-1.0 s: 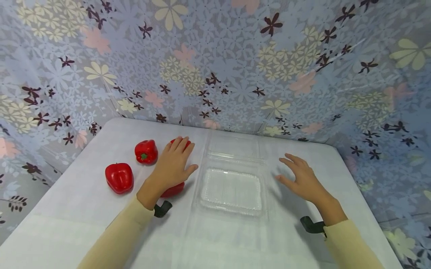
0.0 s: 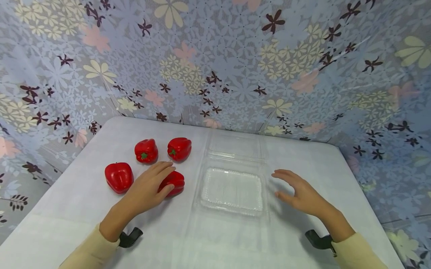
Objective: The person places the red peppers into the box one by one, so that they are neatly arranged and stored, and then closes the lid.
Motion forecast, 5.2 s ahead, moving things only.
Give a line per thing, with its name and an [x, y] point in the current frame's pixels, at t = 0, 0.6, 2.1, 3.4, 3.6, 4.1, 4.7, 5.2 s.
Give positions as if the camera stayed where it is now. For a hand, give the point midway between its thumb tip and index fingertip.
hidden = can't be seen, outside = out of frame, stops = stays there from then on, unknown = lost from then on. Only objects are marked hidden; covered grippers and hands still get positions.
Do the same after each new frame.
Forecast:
red bell pepper: [172, 184] [171, 184] [166, 185] [166, 182] [166, 182] [166, 181] [167, 177] [169, 168]
right hand: [278, 183] [275, 187] [272, 187] [266, 186] stops

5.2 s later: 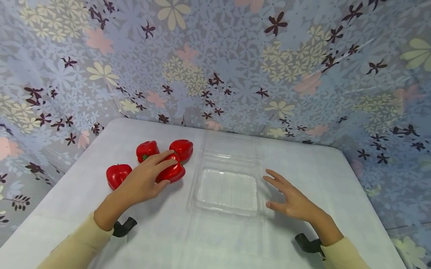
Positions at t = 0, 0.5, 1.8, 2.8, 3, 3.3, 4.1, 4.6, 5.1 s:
red bell pepper: [170, 170] [175, 165] [210, 172] [229, 176] [229, 176] [232, 176] [237, 178] [242, 179] [243, 178]
left hand: [180, 174] [184, 168] [219, 172] [238, 176] [239, 176] [241, 177] [245, 181] [252, 181] [252, 180]

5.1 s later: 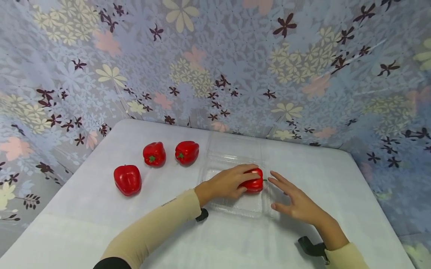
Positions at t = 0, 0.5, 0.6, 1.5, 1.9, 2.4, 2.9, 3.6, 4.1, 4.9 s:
left hand: [258, 182] [258, 181] [258, 181] [220, 161] [190, 158] [152, 165] [145, 171] [141, 180] stops

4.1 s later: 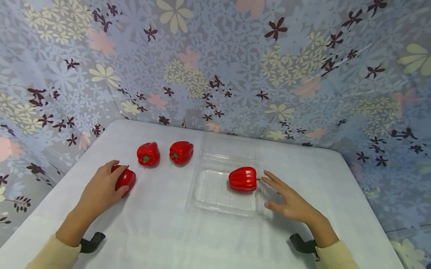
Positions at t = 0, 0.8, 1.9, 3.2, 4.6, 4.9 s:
red bell pepper: [123, 180] [126, 180] [131, 178] [170, 179] [210, 177] [211, 178]
left hand: [134, 180] [134, 181] [140, 180] [178, 181] [219, 181] [221, 179]

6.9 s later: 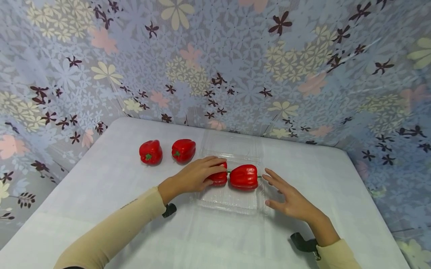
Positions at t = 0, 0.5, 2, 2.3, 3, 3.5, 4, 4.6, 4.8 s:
left hand: [226, 177] [225, 177] [153, 163] [145, 162] [152, 154] stops

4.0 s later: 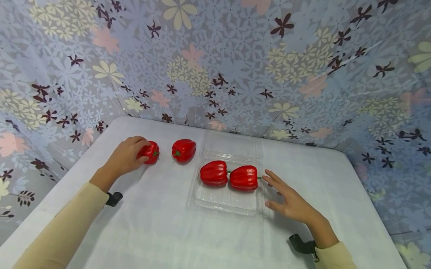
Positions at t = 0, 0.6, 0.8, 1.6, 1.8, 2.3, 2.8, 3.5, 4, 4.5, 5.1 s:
red bell pepper: [148, 152] [145, 153] [145, 153] [144, 153] [144, 154] [145, 149] [179, 158] [208, 181] [212, 187] stops
left hand: [155, 152] [154, 154] [155, 154] [153, 153] [153, 154] [154, 147] [187, 157] [216, 183] [220, 187] stops

